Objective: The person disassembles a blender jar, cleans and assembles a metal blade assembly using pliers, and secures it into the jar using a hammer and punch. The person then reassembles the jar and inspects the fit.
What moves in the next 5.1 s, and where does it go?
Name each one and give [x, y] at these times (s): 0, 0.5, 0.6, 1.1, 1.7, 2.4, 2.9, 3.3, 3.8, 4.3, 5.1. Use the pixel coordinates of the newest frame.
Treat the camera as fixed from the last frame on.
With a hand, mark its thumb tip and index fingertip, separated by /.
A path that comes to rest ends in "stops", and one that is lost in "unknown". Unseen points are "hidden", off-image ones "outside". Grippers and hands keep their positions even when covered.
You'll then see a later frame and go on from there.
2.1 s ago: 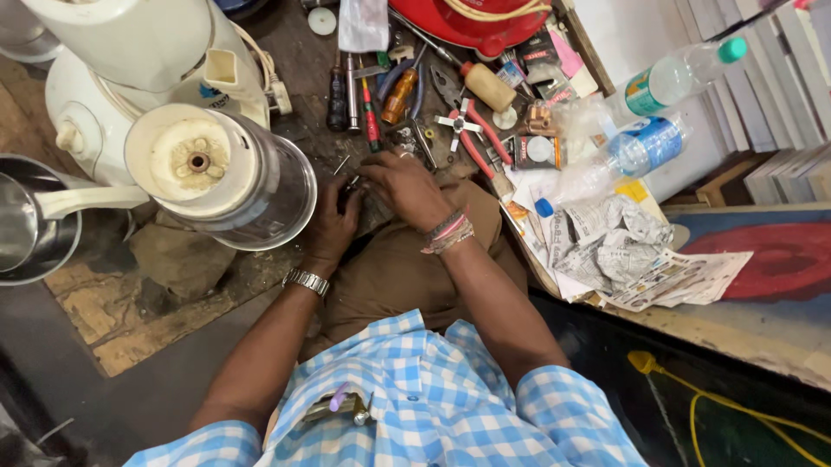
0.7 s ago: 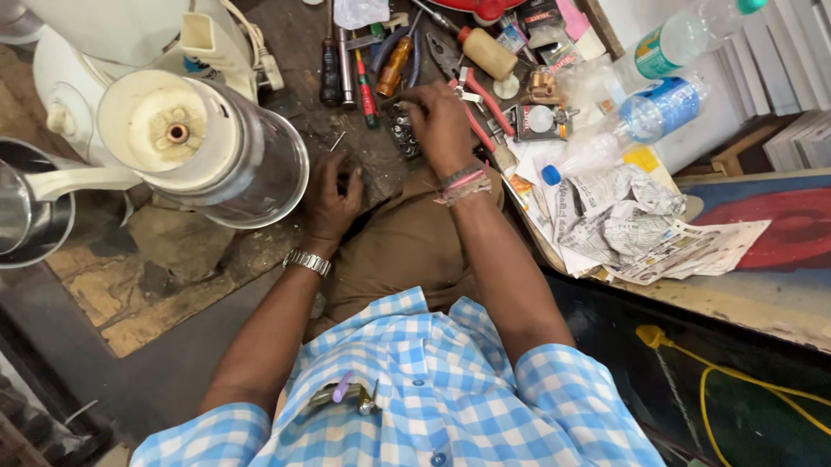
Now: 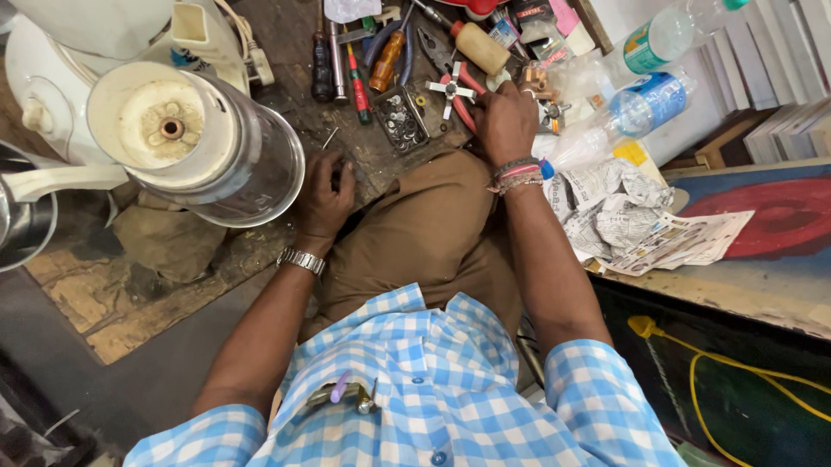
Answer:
cross-shaped metal blade assembly: [451, 90] [451, 90] [451, 90] [449, 86] [391, 132] [396, 133] [393, 133] [391, 134] [382, 138] [384, 141] [375, 143]
left hand: [349, 166]/[338, 154] [351, 167]/[339, 148] [356, 169]/[340, 144] [350, 168]/[347, 157] [362, 150]/[363, 137] [358, 153]/[367, 142] [366, 147]/[367, 140] [373, 150]/[370, 136] [370, 153]/[368, 136] [378, 145]/[383, 139] [373, 147]/[377, 147]
right hand: [479, 112]/[481, 102] [477, 124]/[482, 114] [429, 147]/[429, 137] [449, 95]/[447, 76] [396, 133]/[392, 119] [407, 134]/[404, 117] [401, 139]/[396, 122] [400, 141]/[398, 123] [393, 148]/[389, 129] [394, 141]/[383, 127] [390, 138]/[384, 129]

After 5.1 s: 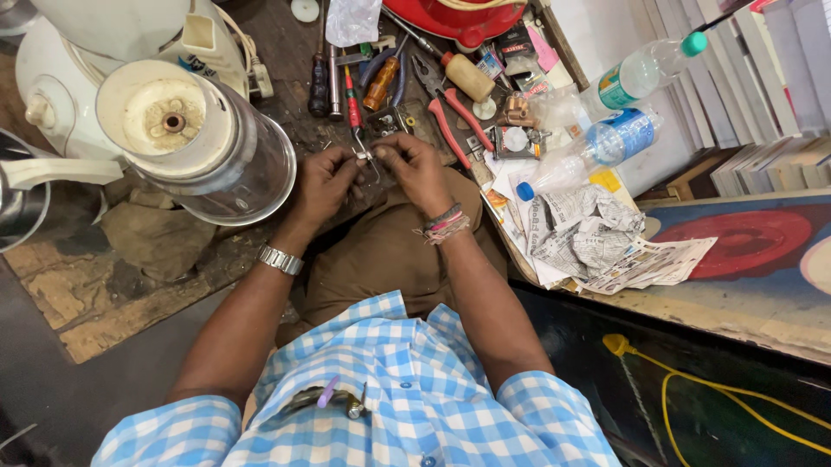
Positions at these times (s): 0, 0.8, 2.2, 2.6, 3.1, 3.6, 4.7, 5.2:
cross-shaped metal blade assembly: [365, 156] [368, 158] [383, 146] [382, 145] [353, 152] [355, 158] [384, 154] [378, 168]
red-handled pliers: [447, 106] [447, 106] [447, 106] [447, 106] [442, 101] [457, 104] [421, 187] [427, 186]
left hand: [362, 158]/[366, 159] [360, 160]/[363, 166] [372, 152]/[359, 161] [374, 148]/[364, 150] [341, 141]/[346, 137] [347, 133]/[351, 138] [368, 124]/[372, 129] [387, 141]/[398, 143]
right hand: [379, 151]/[374, 142] [377, 154]/[373, 149] [393, 141]/[387, 138] [393, 143]/[389, 139] [452, 150]/[463, 131] [474, 134]/[468, 137] [433, 243]/[424, 190] [451, 239]/[433, 195]

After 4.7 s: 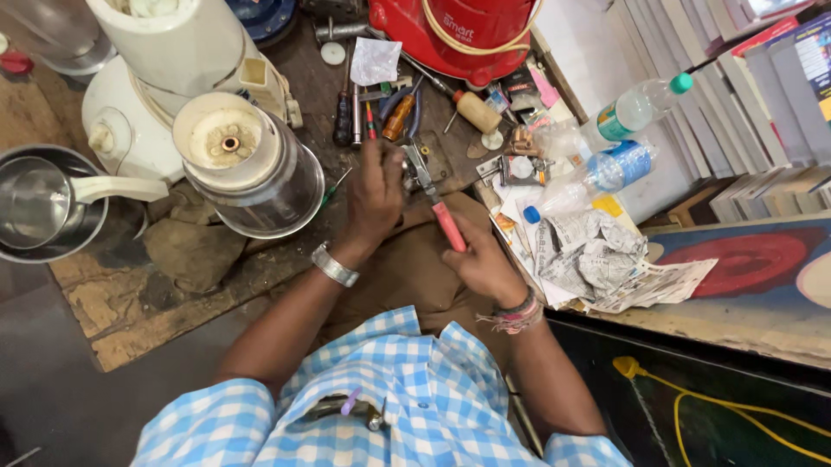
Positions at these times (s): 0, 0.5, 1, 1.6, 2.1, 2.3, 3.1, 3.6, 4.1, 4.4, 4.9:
cross-shaped metal blade assembly: [405, 175] [398, 188] [409, 170] [402, 179] [396, 172] [380, 168] [370, 156] [373, 155] [383, 160] [383, 161] [390, 162]
red-handled pliers: [438, 205] [444, 203] [442, 199] [436, 208] [448, 198] [475, 162] [466, 125] [463, 125] stops
left hand: [392, 148]/[395, 153] [407, 165]/[417, 166] [401, 147]/[398, 154] [393, 149]/[398, 149] [392, 145]/[404, 158] [380, 158]/[382, 162] [368, 163]/[365, 155] [373, 162]/[370, 153] [381, 170]/[378, 158] [385, 172]/[377, 155] [392, 176]/[384, 142]
right hand: [448, 256]/[440, 208] [465, 253]/[448, 212] [455, 256]/[441, 211] [447, 261]/[435, 217] [463, 244]/[450, 201] [479, 200]/[478, 173] [445, 169]/[448, 161] [441, 161]/[449, 155] [396, 164]/[395, 152] [395, 168]/[394, 152] [400, 169]/[402, 155]

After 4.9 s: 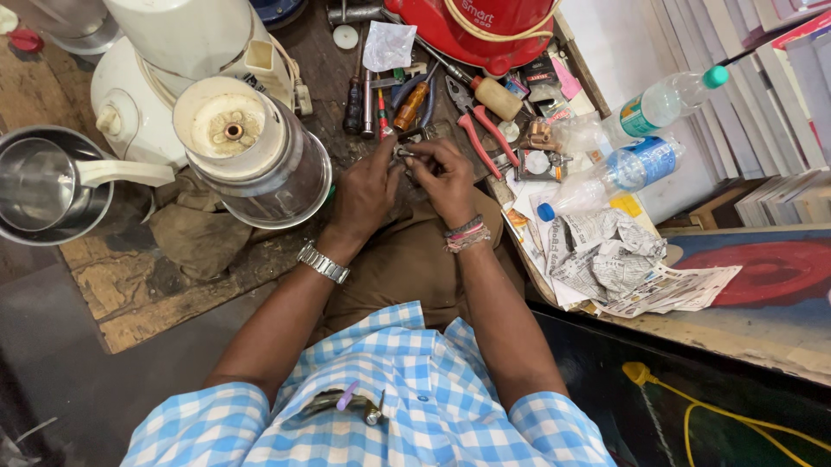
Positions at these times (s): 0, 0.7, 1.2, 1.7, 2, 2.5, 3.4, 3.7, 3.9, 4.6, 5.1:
steel blender jar with cream base: [253, 153] [253, 153] [399, 57] [466, 146] [452, 146] [407, 161] [394, 185] stops
cross-shaped metal blade assembly: [400, 153] [415, 170] [427, 182] [470, 143] [457, 135] hidden hidden hidden hidden hidden hidden
left hand: [401, 168]/[394, 133] [390, 170]/[395, 153] [410, 192]/[416, 169] [461, 161]/[460, 140] [446, 156]/[442, 146] [411, 145]/[436, 122] [416, 164]/[436, 143] [415, 163]/[433, 141] [414, 161]/[433, 141] [412, 161]/[431, 140] [407, 165]/[425, 143]
right hand: [410, 161]/[412, 146] [309, 190]/[311, 86] [481, 55]/outside [518, 115]/[489, 99] [511, 110]/[479, 93] [448, 176]/[498, 96] [406, 214]/[487, 117] [408, 212]/[491, 114] [409, 211]/[492, 114] [404, 211]/[483, 114] [401, 210]/[479, 112]

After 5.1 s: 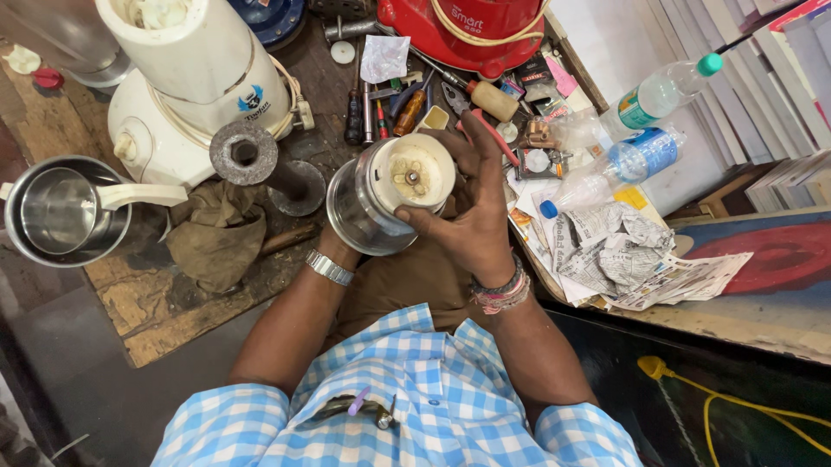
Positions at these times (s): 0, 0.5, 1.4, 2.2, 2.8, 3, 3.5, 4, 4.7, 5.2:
steel blender jar with cream base: [391, 192] [388, 192] [385, 189] [472, 162] [438, 167] [425, 168] [393, 196] [388, 198] [411, 95] [244, 161]
cross-shaped metal blade assembly: hidden hidden hidden [451, 154] [436, 158] [438, 158] hidden hidden [390, 194] [383, 180]
left hand: [405, 171]/[421, 149] [408, 175]/[421, 150] [409, 181]/[417, 150] [398, 148]/[401, 138] [421, 146]/[418, 132] [431, 178]/[427, 160] [418, 179]/[431, 163] [409, 184]/[425, 167] [385, 198]/[374, 180] [377, 190]/[364, 160]
right hand: [398, 214]/[466, 116] [397, 214]/[467, 115] [390, 209]/[459, 111] [477, 147]/[449, 125] [460, 146]/[433, 131] [468, 148]/[439, 133] [402, 219]/[473, 119] [393, 218]/[465, 118] [432, 128]/[558, 31] [209, 198]/[209, 68]

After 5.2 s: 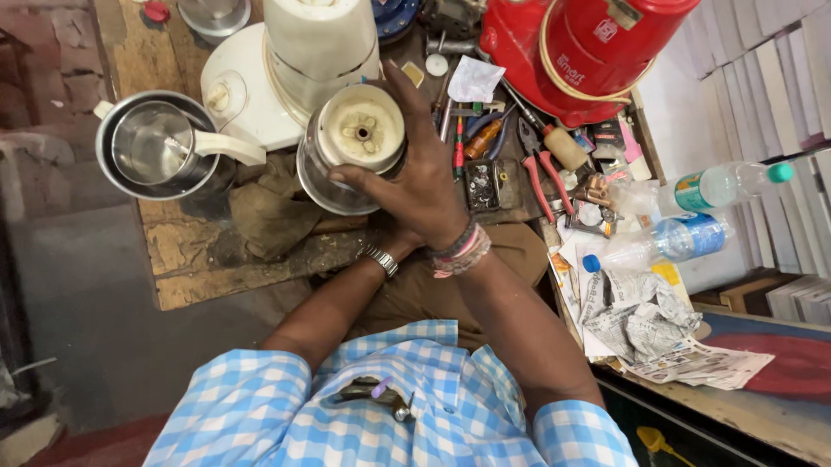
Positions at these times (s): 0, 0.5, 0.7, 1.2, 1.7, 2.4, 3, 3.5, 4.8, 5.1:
cross-shaped metal blade assembly: [443, 193] [441, 178] [438, 180] [435, 167] stops
steel punch rod: [445, 121] [445, 121] [445, 121] [445, 121] [445, 121] [445, 121] [465, 179] [485, 238] [363, 75] [375, 79]
small green screwdriver: [399, 194] [399, 194] [399, 194] [406, 184] [407, 182] [408, 179] [409, 191] stops
left hand: [445, 203]/[436, 171] [447, 192]/[444, 182] [446, 193]/[447, 167] [409, 220]/[409, 193] [401, 215]/[394, 211] [433, 222]/[431, 210] [446, 235]/[447, 227] [484, 240]/[501, 198] [401, 113]/[408, 85] [399, 119]/[407, 88]
right hand: [333, 177]/[392, 64] [500, 189]/[541, 162] [500, 194]/[538, 169] [519, 192]/[541, 173] [506, 196]/[514, 181] [476, 174]/[479, 164] [437, 123]/[456, 98] [513, 221]/[498, 224] [371, 253]/[361, 232] [335, 248]/[320, 227]

